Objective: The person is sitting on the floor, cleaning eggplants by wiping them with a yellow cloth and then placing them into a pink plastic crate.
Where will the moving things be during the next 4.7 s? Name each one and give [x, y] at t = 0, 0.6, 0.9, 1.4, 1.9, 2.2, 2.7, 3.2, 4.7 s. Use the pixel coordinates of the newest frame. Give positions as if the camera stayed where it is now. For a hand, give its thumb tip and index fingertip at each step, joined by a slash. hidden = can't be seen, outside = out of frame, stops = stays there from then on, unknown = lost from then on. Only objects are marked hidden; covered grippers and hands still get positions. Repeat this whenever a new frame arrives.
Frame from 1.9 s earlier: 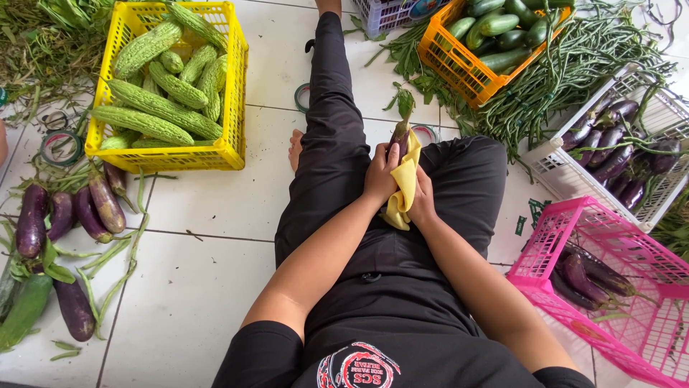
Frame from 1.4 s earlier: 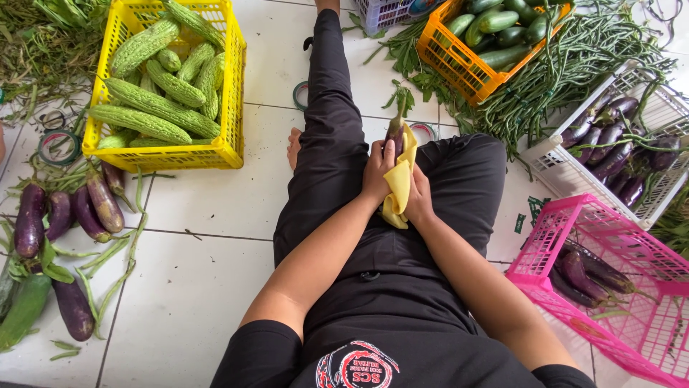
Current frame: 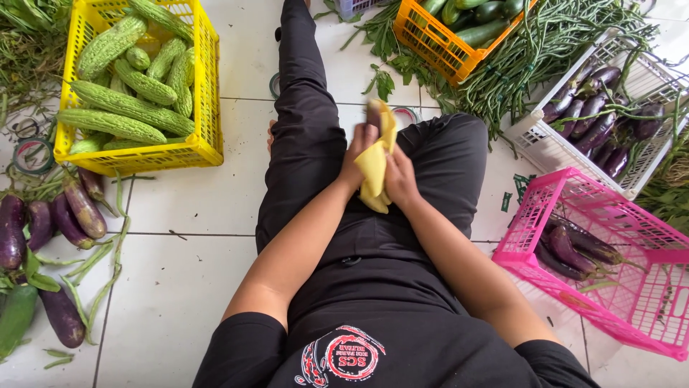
long purple eggplant: [372, 131] [368, 127] [385, 130] [364, 128] [366, 128] [384, 129] [391, 131] [381, 126] [399, 137]
yellow cloth: [376, 164] [377, 161] [389, 158] [373, 168] [387, 168] [393, 163] [390, 165] [381, 167] [399, 162]
left hand: [373, 130]/[372, 128] [368, 123]/[370, 122] [387, 136]/[386, 130] [363, 121]/[355, 113] [376, 121]/[376, 126] [388, 137]/[386, 139] [383, 134]/[391, 131] [372, 132]/[380, 134] [396, 152]/[396, 146]
right hand: [387, 155]/[379, 142] [387, 150]/[375, 151] [385, 152]/[375, 146] [373, 153]/[365, 152] [409, 141]/[392, 144] [416, 138]/[414, 129] [403, 149]/[405, 137] [392, 152]/[393, 142] [409, 147]/[413, 139]

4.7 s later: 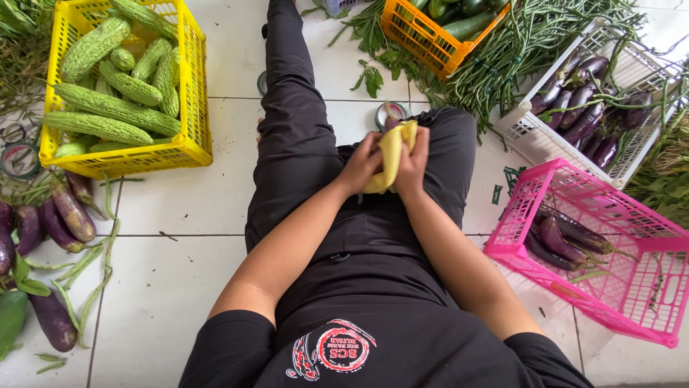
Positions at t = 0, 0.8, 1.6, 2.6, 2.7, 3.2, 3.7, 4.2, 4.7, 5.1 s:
long purple eggplant: [389, 131] [358, 137] [374, 128] [356, 128] [366, 127] [353, 128] [340, 123] [366, 120] [369, 113] [366, 119]
yellow cloth: [390, 156] [356, 171] [374, 160] [356, 167] [359, 163] [357, 159] [347, 155] [366, 151] [368, 158] [374, 161]
left hand: [387, 147]/[387, 141] [350, 125]/[357, 130] [374, 131]/[378, 128] [353, 119]/[359, 123] [365, 130]/[367, 125] [345, 115]/[361, 123] [334, 110]/[350, 120] [373, 133]/[367, 124] [378, 131]/[367, 116] [373, 138]/[370, 120]
right hand: [399, 142]/[403, 133] [361, 161]/[367, 150] [390, 141]/[393, 132] [359, 160]/[366, 146] [374, 150]/[381, 137] [368, 149]/[372, 132] [355, 152]/[355, 128] [380, 138]/[378, 122] [383, 133]/[374, 133] [398, 131]/[382, 147]

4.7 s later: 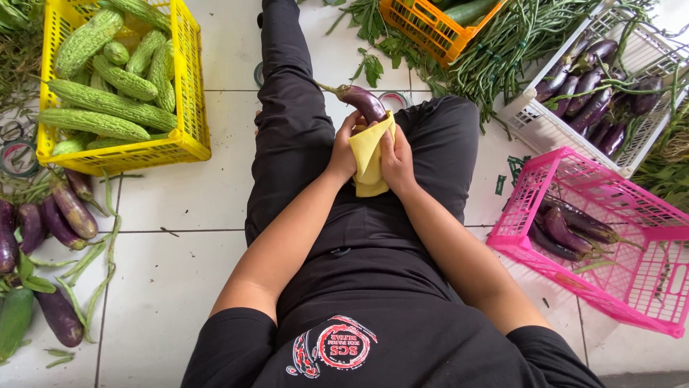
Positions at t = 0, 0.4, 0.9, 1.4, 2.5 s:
long purple eggplant: [370, 108] [367, 114] [345, 120] [351, 124] [364, 119]
left hand: [379, 126]/[368, 110] [375, 133]/[371, 115] [352, 110]/[349, 117] [351, 120]/[356, 126] [360, 124]/[361, 125]
right hand: [385, 128]/[375, 128] [400, 125]/[384, 142] [404, 124]/[395, 135] [370, 155]/[371, 145] [371, 145]/[376, 136]

